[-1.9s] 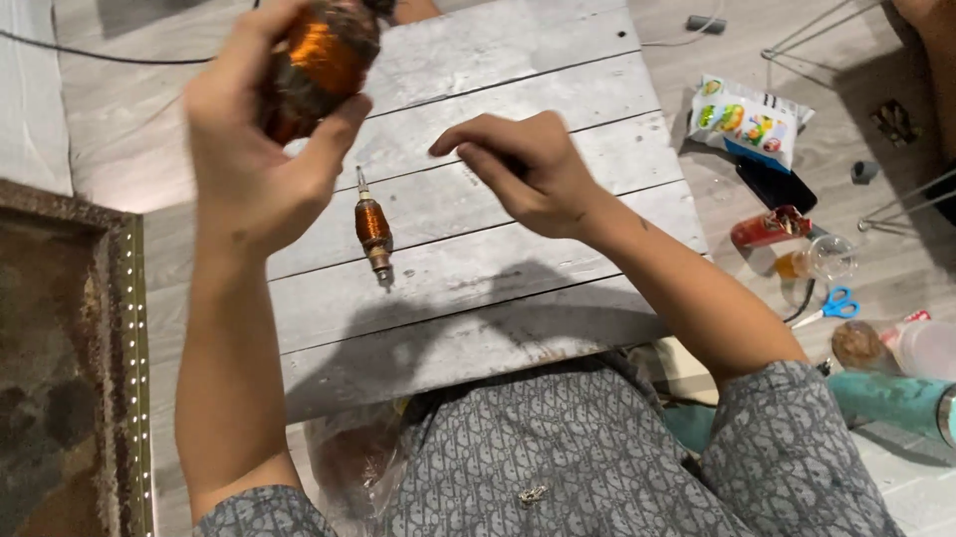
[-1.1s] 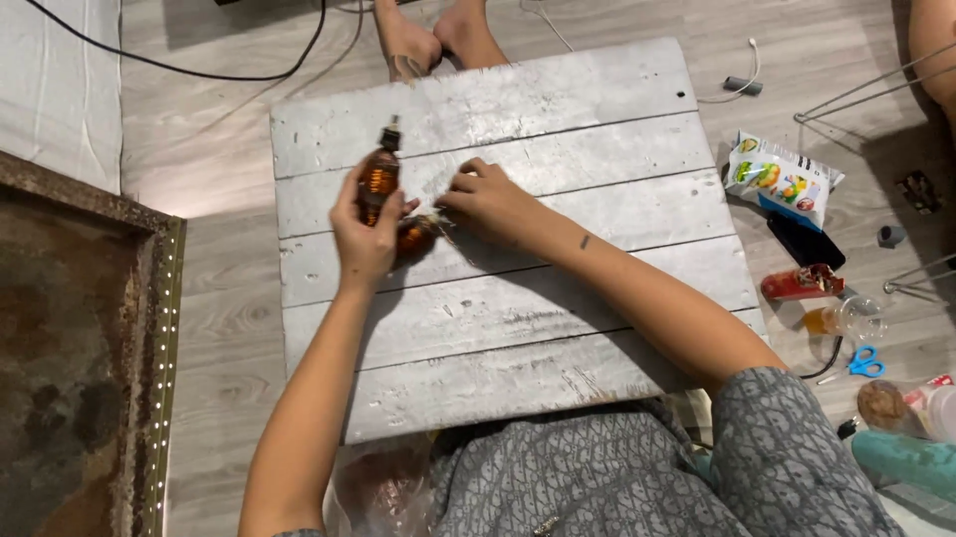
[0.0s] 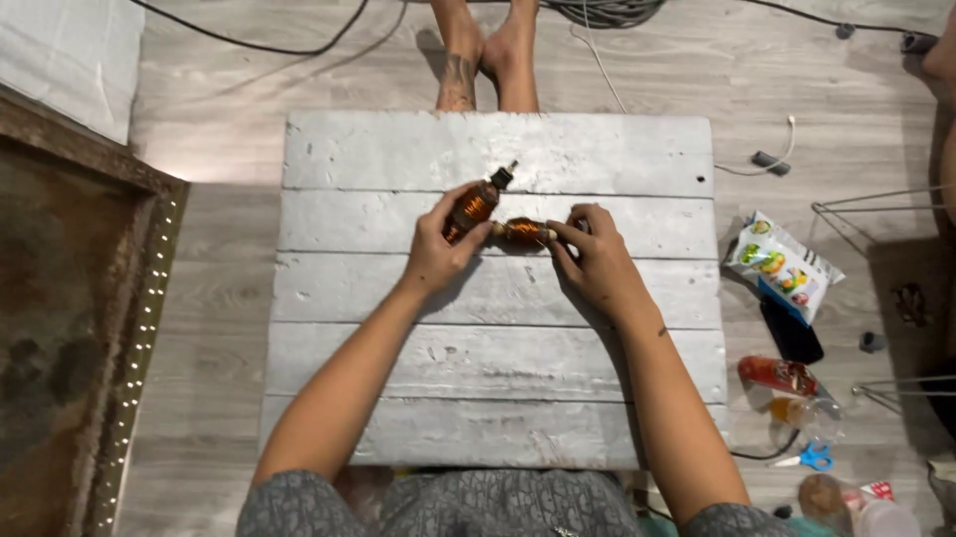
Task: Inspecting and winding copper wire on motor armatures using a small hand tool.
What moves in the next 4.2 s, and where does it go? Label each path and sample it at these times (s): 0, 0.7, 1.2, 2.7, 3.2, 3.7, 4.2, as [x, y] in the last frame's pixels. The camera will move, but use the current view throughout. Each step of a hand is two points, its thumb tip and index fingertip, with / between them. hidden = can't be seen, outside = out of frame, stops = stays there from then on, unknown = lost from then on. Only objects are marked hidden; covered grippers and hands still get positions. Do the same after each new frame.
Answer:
large copper-wound armature with black end: [474, 207] [455, 209] [482, 237] [440, 246] [505, 322] [498, 307] [442, 225]
small copper-wound armature with bare shaft: [521, 234] [554, 208] [570, 217] [568, 217] hidden hidden hidden
left hand: [497, 226]/[485, 183] [474, 227]/[466, 181] [494, 259]/[492, 215] [453, 271]/[426, 238] [481, 344]/[486, 314] [477, 326]/[484, 296] [424, 250]/[424, 226]
right hand: [553, 244]/[548, 226] [597, 224]/[592, 203] [513, 276]/[507, 278] [507, 288]/[506, 297] [517, 244]/[509, 252] [515, 274]/[513, 283] [495, 298]/[494, 310]

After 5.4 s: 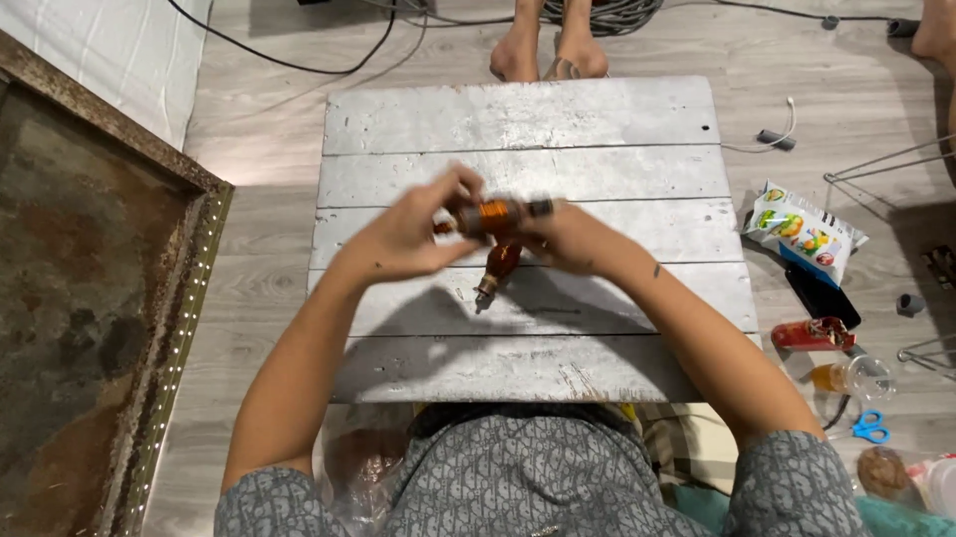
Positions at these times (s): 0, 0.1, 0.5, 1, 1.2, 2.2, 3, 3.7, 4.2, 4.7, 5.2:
large copper-wound armature with black end: [491, 215] [474, 183] [503, 269] [500, 271] [499, 268] [494, 262] [505, 275] [501, 229] [540, 246] [474, 177] [530, 243]
small copper-wound armature with bare shaft: [503, 260] [504, 266] hidden hidden hidden hidden [592, 317] [556, 326] [545, 325] stops
left hand: [482, 239]/[481, 200] [461, 213]/[459, 175] [484, 295]/[494, 258] [474, 293]/[483, 262] [478, 293]/[483, 247] [477, 286]/[481, 252] [476, 293]/[484, 261] [477, 249]/[478, 213] [514, 269]/[525, 234] [465, 202]/[458, 165] [509, 265]/[518, 230]
right hand: [518, 236]/[512, 237] [502, 264]/[501, 271] [511, 235]/[502, 244] [513, 244]/[513, 245] [516, 230]/[516, 249] [507, 223]/[507, 243] [516, 199]/[501, 207] [517, 244]/[520, 261] [556, 200]/[548, 206] [515, 251]/[509, 257] [549, 191]/[537, 194]

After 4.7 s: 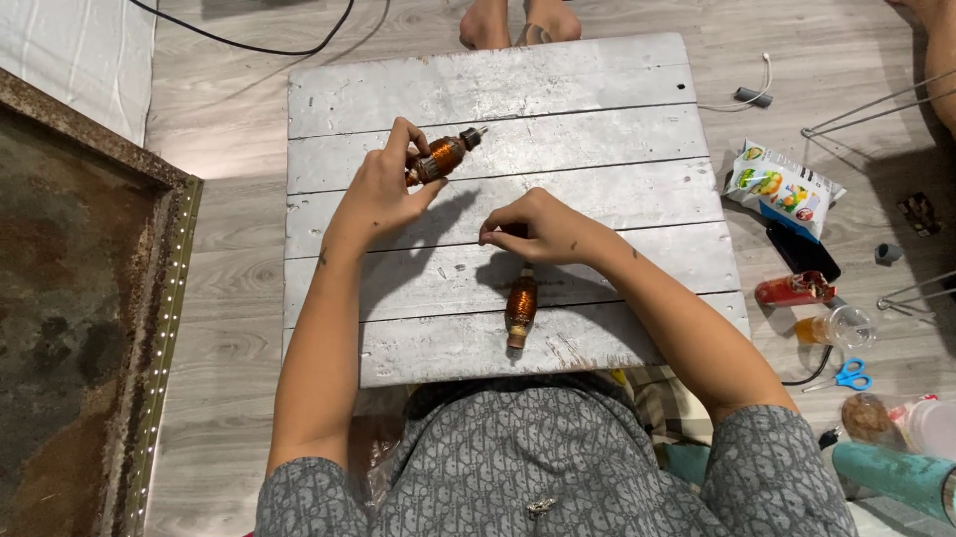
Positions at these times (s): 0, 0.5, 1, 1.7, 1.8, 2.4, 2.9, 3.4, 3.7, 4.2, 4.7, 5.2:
large copper-wound armature with black end: [441, 158] [503, 223] [449, 149] [500, 218] [504, 223] [501, 233] [470, 190] [467, 198] [502, 224] [462, 185] [484, 214] [462, 207]
left hand: [434, 185]/[422, 147] [484, 247]/[490, 210] [454, 173]/[429, 146] [490, 240]/[483, 201] [492, 246]/[487, 204] [481, 246]/[523, 215] [457, 217]/[487, 164] [455, 223]/[456, 177] [480, 248]/[496, 190] [450, 210]/[463, 170] [463, 238]/[480, 180] [442, 224]/[450, 193]
right hand: [488, 233]/[484, 239] [518, 167]/[507, 171] [491, 208]/[481, 212] [513, 191]/[508, 193] [513, 192]/[515, 188] [520, 201]/[512, 197] [500, 217]/[481, 219] [507, 184]/[491, 193] [519, 186]/[508, 195] [502, 206]/[492, 215] [503, 184]/[494, 193] [494, 194]/[487, 200]

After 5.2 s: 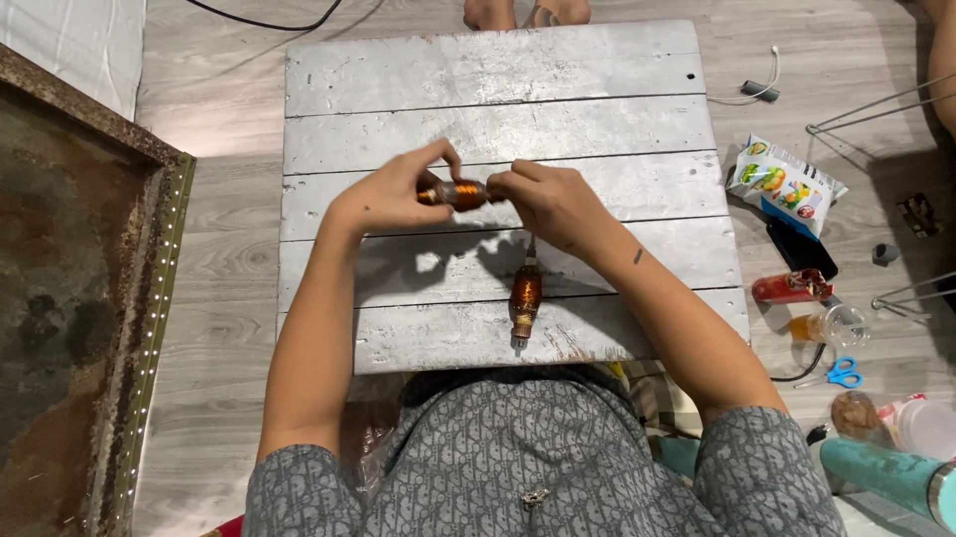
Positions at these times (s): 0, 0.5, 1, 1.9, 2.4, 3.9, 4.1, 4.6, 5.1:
large copper-wound armature with black end: [466, 194] [475, 186] [480, 204] [446, 166] [483, 215] [436, 140] [428, 132] [419, 134] [362, 81]
small copper-wound armature with bare shaft: [526, 292] [526, 292] [526, 292] [526, 292] [526, 292] [468, 256] [463, 253] [452, 248] [452, 237]
left hand: [446, 211]/[454, 178] [459, 204]/[460, 167] [463, 221]/[471, 194] [447, 187]/[435, 151] [460, 229]/[476, 203] [431, 168]/[446, 116] [427, 168]/[439, 106] [423, 171]/[435, 100] [376, 112]/[365, 52]
right hand: [500, 180]/[492, 187] [497, 212]/[495, 225] [508, 173]/[497, 182] [490, 193]/[493, 201] [513, 177]/[501, 195] [475, 197]/[473, 208] [483, 200]/[466, 199] [508, 197]/[516, 208] [446, 241]/[467, 248]

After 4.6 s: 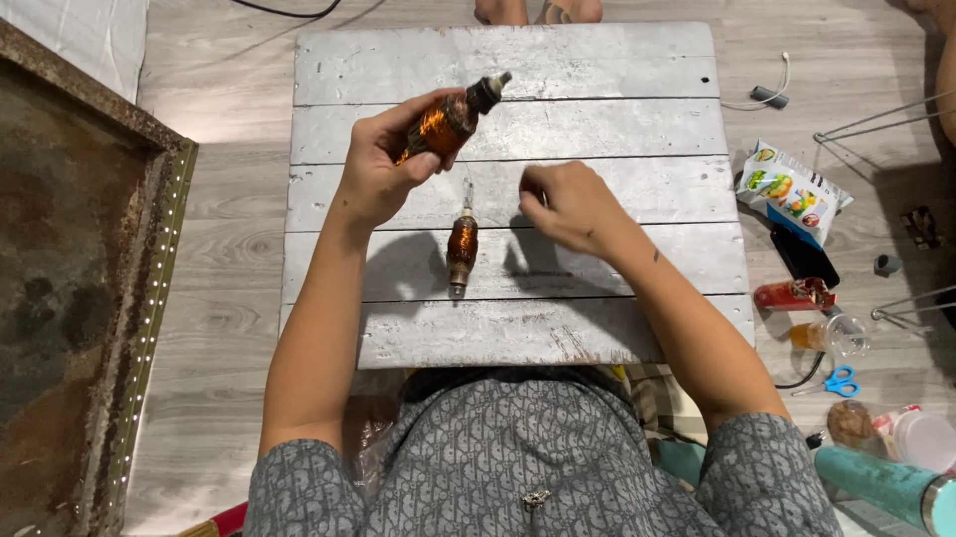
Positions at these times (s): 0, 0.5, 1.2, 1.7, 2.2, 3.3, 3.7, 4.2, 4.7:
large copper-wound armature with black end: [441, 128] [383, 72] [167, 44] [137, 51] [147, 45] [490, 166] [541, 230] [462, 133] [531, 213]
small copper-wound armature with bare shaft: [463, 245] [463, 234] [636, 99] [652, 90] [657, 82] [671, 93] stops
left hand: [443, 166]/[458, 94] [395, 104]/[387, 42] [185, 57]/[172, 26] [151, 71]/[159, 66] [164, 64]/[150, 34] [488, 189]/[487, 128] [525, 245]/[524, 196] [459, 155]/[435, 122] [520, 235]/[517, 200]
right hand: [523, 195]/[530, 207] [457, 237]/[478, 245] [633, 111]/[645, 99] [645, 99]/[668, 102] [642, 88]/[667, 99] [532, 183]/[523, 189] [564, 158]/[554, 169] [503, 204]/[497, 206] [542, 165]/[530, 174]

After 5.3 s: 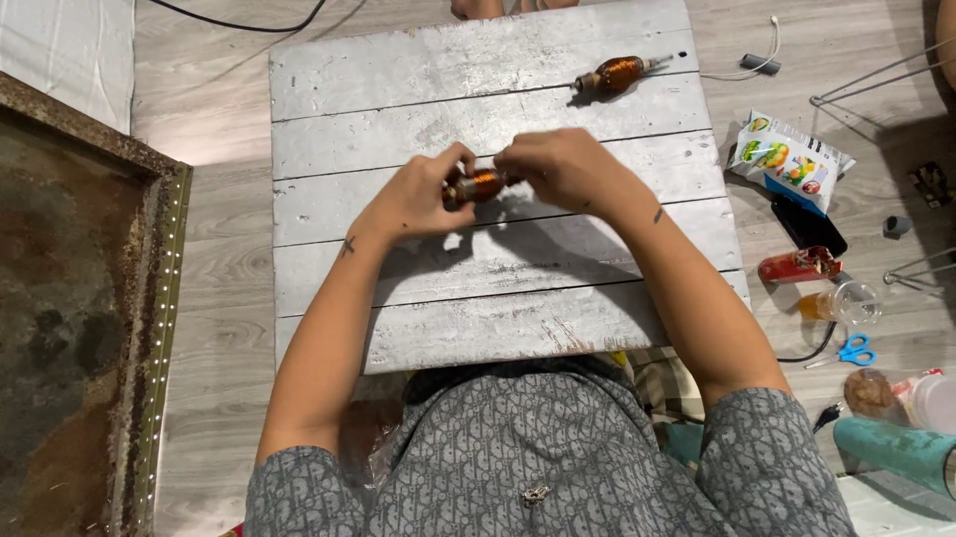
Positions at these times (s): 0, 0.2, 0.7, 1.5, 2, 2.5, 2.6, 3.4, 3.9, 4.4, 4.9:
large copper-wound armature with black end: [478, 186] [506, 212] [437, 119] [486, 203] [448, 152] [403, 111] [368, 91] [234, 75] [205, 80] [189, 92] [187, 97]
small copper-wound armature with bare shaft: [617, 75] [615, 81] [592, 104] [571, 114] [543, 140] [564, 118] [571, 113] [626, 104] [629, 105] [629, 103] [665, 53]
left hand: [476, 208]/[468, 173] [492, 234]/[492, 199] [438, 140]/[418, 117] [469, 222]/[472, 187] [448, 190]/[465, 128] [406, 137]/[416, 96] [372, 117]/[379, 83] [248, 98]/[249, 76] [218, 102]/[223, 92] [199, 109]/[210, 96] [194, 112]/[207, 103]
right hand: [514, 160]/[504, 172] [521, 149]/[520, 160] [491, 175]/[492, 179] [511, 154]/[498, 167] [541, 156]/[513, 101] [569, 134]/[552, 98] [581, 132]/[562, 85] [638, 130]/[641, 125] [639, 126]/[645, 117] [635, 126]/[622, 102] [651, 64]/[659, 46]

